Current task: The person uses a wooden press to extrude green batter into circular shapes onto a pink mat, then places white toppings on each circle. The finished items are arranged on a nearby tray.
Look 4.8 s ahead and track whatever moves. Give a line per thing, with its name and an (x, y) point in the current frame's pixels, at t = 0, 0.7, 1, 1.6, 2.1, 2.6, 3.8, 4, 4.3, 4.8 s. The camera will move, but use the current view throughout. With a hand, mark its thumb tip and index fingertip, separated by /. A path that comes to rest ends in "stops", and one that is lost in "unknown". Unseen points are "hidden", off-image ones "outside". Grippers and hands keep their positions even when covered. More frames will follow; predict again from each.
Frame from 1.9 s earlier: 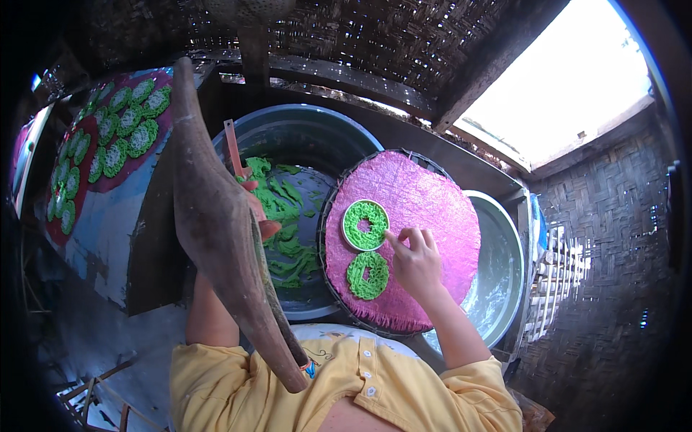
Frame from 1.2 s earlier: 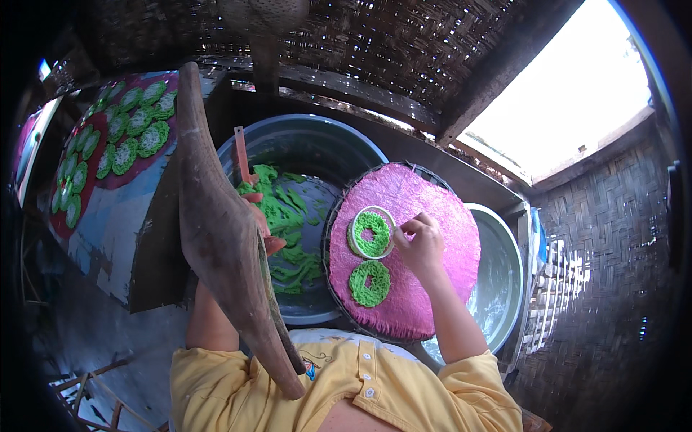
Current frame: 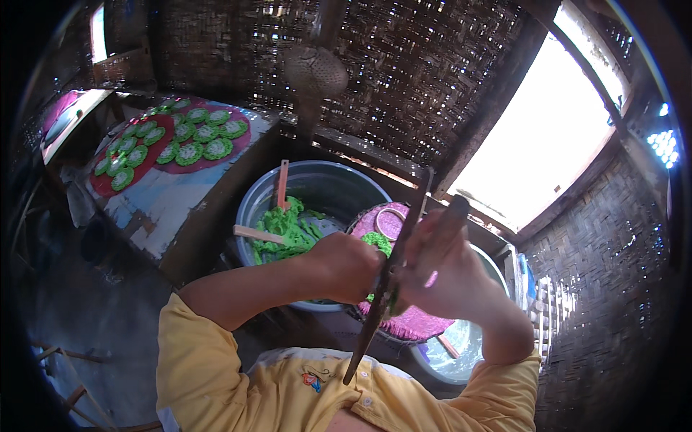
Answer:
wooden press handle with white plunger: (429, 254) (226, 164) (184, 183) (168, 196) (166, 205) (160, 213) (165, 198) (165, 199) (224, 254) (236, 271)
wooden press handle with metal barrel: (387, 281) (124, 180) (117, 183) (108, 182) (108, 181) (106, 180) (108, 187) (103, 185) (226, 212) (266, 250)
flat pale wooden spatula: (265, 237) (265, 237) (281, 252) (339, 211) (339, 214) (339, 238) (326, 227) (337, 206) (321, 213) (357, 244)
left hand: (360, 283)/(361, 270) (132, 183)/(152, 156) (119, 182)/(135, 170) (105, 194)/(120, 184) (103, 191)/(117, 188) (99, 191)/(112, 191) (116, 193)/(120, 186) (117, 192)/(123, 177) (233, 237)/(238, 191) (264, 266)/(266, 237)
right hand: (407, 276)/(416, 224) (295, 186)/(305, 163) (270, 240)/(279, 242) (341, 216)/(337, 214) (339, 221)/(331, 220) (342, 241)/(331, 244) (326, 235)/(331, 232) (340, 214)/(346, 211) (329, 223)/(318, 235) (340, 255)/(339, 226)

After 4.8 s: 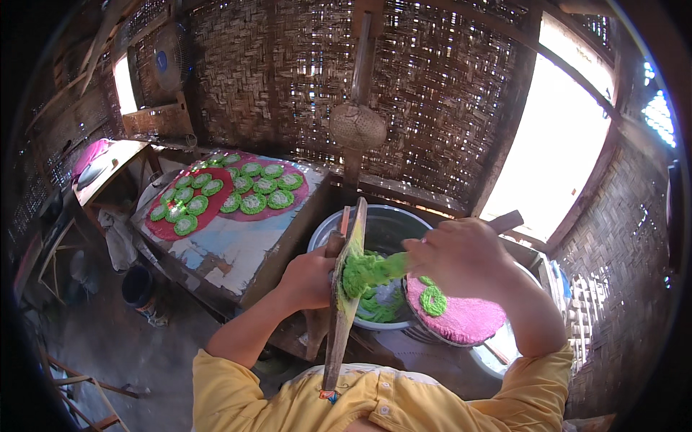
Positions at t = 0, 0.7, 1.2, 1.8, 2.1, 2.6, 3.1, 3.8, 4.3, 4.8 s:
wooden press handle with white plunger: (322, 297) (336, 309) (329, 285) (364, 286) (358, 290) (359, 295) (315, 284) (441, 274) (420, 281) (463, 271)
wooden press handle with metal barrel: (348, 278) (331, 264) (345, 264) (350, 248) (333, 242) (336, 244) (233, 236) (355, 281) (386, 302) (429, 268)
flat pale wooden spatula: (432, 254) (427, 254) (414, 256) (377, 244) (405, 247) (394, 246) hidden hidden (337, 261) (337, 261)
left hand: (347, 290)/(346, 267) (337, 277)/(328, 250) (349, 278)/(342, 259) (347, 261)/(338, 232) (340, 254)/(336, 231) (343, 259)/(340, 237) (255, 250)/(262, 235) (370, 303)/(383, 283) (395, 316)/(401, 290) (423, 294)/(447, 253)
right hand: (418, 266)/(414, 246) (435, 264)/(442, 249) (370, 276)/(380, 264) (384, 262)/(389, 250) (413, 261)/(419, 254) (390, 254)/(395, 247) (379, 279)/(378, 275) (451, 294)/(435, 252) (403, 338)/(419, 287) (476, 325)/(431, 307)

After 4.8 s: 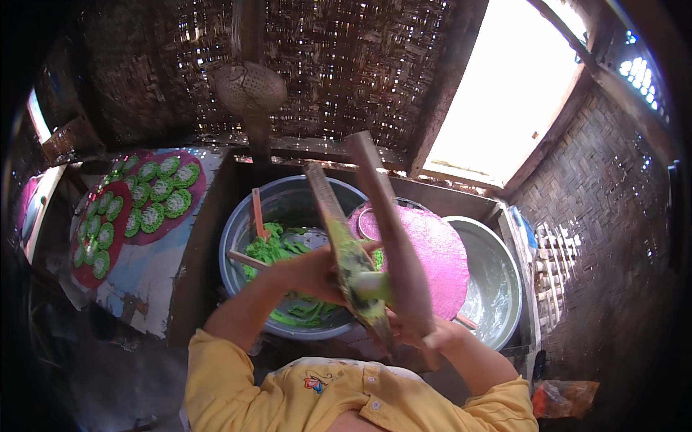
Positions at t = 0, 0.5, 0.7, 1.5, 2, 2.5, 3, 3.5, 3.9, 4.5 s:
wooden press handle with white plunger: (404, 270) (457, 206) (433, 197) (420, 197) (408, 184) (284, 201) (219, 230) (247, 266) (434, 264) (462, 280)
wooden press handle with metal barrel: (357, 275) (416, 224) (403, 212) (404, 210) (389, 192) (311, 232) (256, 235) (285, 269) (404, 269) (440, 292)
pale ring mold: (372, 224) (372, 224) (372, 224) (372, 224) (372, 224) (375, 232) (398, 240) (407, 303) (409, 301) (413, 298)
left hand: (354, 312)/(381, 248) (406, 133)/(421, 107) (360, 121)/(383, 123) (347, 131)/(364, 138) (338, 122)/(376, 131) (298, 196)/(311, 189) (281, 242)/(271, 232) (303, 280)/(305, 252) (406, 279)/(401, 257) (380, 191)/(417, 190)
right hand: (426, 350)/(371, 314) (495, 241)/(429, 251) (463, 231)/(426, 235) (446, 230)/(437, 236) (422, 223)/(412, 208) (395, 227)/(401, 231) (420, 240)/(421, 241) (427, 295)/(431, 296) (442, 316)/(409, 321) (488, 304)/(466, 327)

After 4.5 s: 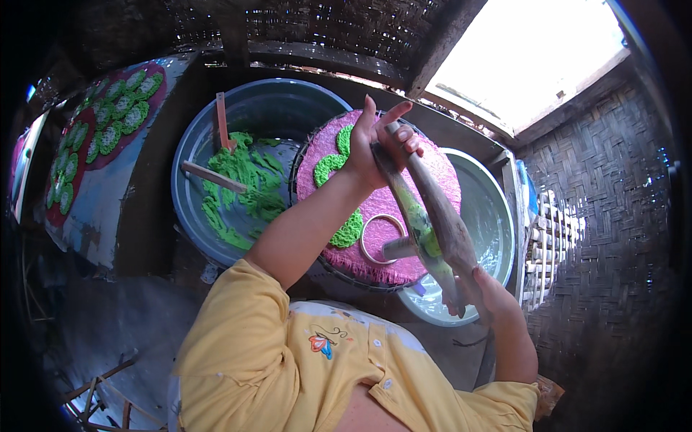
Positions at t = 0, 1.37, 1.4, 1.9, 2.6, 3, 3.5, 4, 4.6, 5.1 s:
wooden press handle with white plunger: (451, 229) (418, 176) (406, 175) (146, 193) (131, 192) (123, 207) (354, 115) (327, 264) (73, 157) (99, 160)
wooden press handle with metal barrel: (422, 238) (394, 183) (382, 177) (177, 208) (163, 205) (151, 216) (330, 180) (235, 219) (31, 206) (52, 186)
pale ring mold: (383, 239) (383, 239) (383, 239) (377, 241) (382, 199) (374, 195) hidden hidden (378, 193) (378, 193)
flat pale wooden spatula: (220, 179) (220, 179) (220, 179) (220, 179) (220, 179) (220, 179) (220, 179) (220, 179) (220, 179) (247, 227)
left hand: (363, 97)/(411, 103) (401, 173)/(406, 148) (393, 190)/(396, 158) (199, 192)/(183, 181) (188, 192)/(170, 182) (173, 204)/(157, 196) (338, 173)/(326, 143) (222, 240)/(221, 203) (30, 222)/(39, 182) (44, 191)/(57, 166)
right hand: (477, 267)/(446, 287) (439, 241)/(416, 235) (432, 239)/(409, 230) (408, 239)/(412, 242) (409, 199)/(413, 202) (399, 192)/(405, 192) (311, 125)/(347, 55) (337, 240)/(357, 75) (139, 170)/(166, 101) (239, 213)/(254, 222)

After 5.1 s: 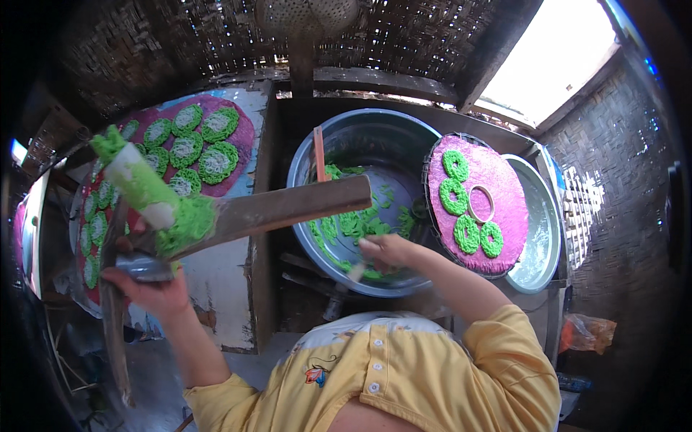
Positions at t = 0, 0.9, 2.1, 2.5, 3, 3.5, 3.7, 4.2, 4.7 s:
wooden press handle with white plunger: (186, 222) (183, 277) (203, 253) (277, 285) (315, 309) (368, 306) (355, 303) (355, 289) (345, 289)
wooden press handle with metal barrel: (115, 270) (105, 290) (114, 287) (235, 263) (346, 291) (373, 272) (344, 261) (386, 278) (346, 251)
flat pale wooden spatula: (368, 257) (369, 231) (377, 170) (418, 208) (474, 263) (500, 304) (540, 292) (512, 265) (496, 271)
left hand: (101, 279)/(117, 242) (100, 307)/(110, 265) (114, 295)/(125, 256) (261, 279)/(250, 239) (349, 303)/(342, 270) (376, 294)/(363, 261) (367, 283)/(347, 244) (403, 295)/(385, 253) (358, 272)/(334, 238)
right hand: (359, 246)/(365, 251) (370, 233)/(368, 237) (387, 184)/(376, 183) (441, 234)/(402, 237) (499, 275)/(491, 227) (486, 323)/(487, 316) (556, 299)/(566, 289) (528, 293)/(522, 264) (518, 287)/(519, 272)

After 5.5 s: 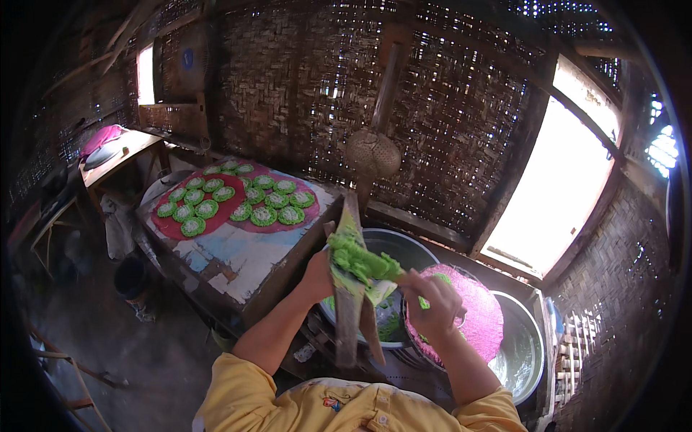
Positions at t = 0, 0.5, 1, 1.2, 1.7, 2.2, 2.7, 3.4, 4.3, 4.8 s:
wooden press handle with white plunger: (365, 302) (344, 312) (329, 291) (356, 307) (453, 297) (444, 313) (517, 308) (498, 295) (480, 293) (472, 278)
wooden press handle with metal barrel: (348, 262) (322, 256) (249, 235) (284, 242) (369, 303) (409, 334) (477, 306) (478, 305) (466, 299) (454, 276)
flat pale wooden spatula: (402, 278) (385, 298) hidden hidden hidden (357, 303) stops
left hand: (355, 283)/(352, 257) (338, 272)/(331, 251) (266, 256)/(272, 246) (300, 275)/(314, 248) (370, 319)/(379, 301) (413, 346)/(423, 325) (470, 281)/(493, 247) (446, 233)/(461, 238) (433, 231)/(446, 242) (459, 291)/(461, 267)
right hand: (412, 291)/(414, 279) (396, 306)/(398, 292) (378, 296)/(364, 297) (409, 296)/(340, 311) (431, 329)/(460, 266) (431, 362)/(450, 317) (524, 345)/(471, 349) (522, 323)/(489, 337) (499, 335)/(488, 340) (492, 298)/(476, 291)

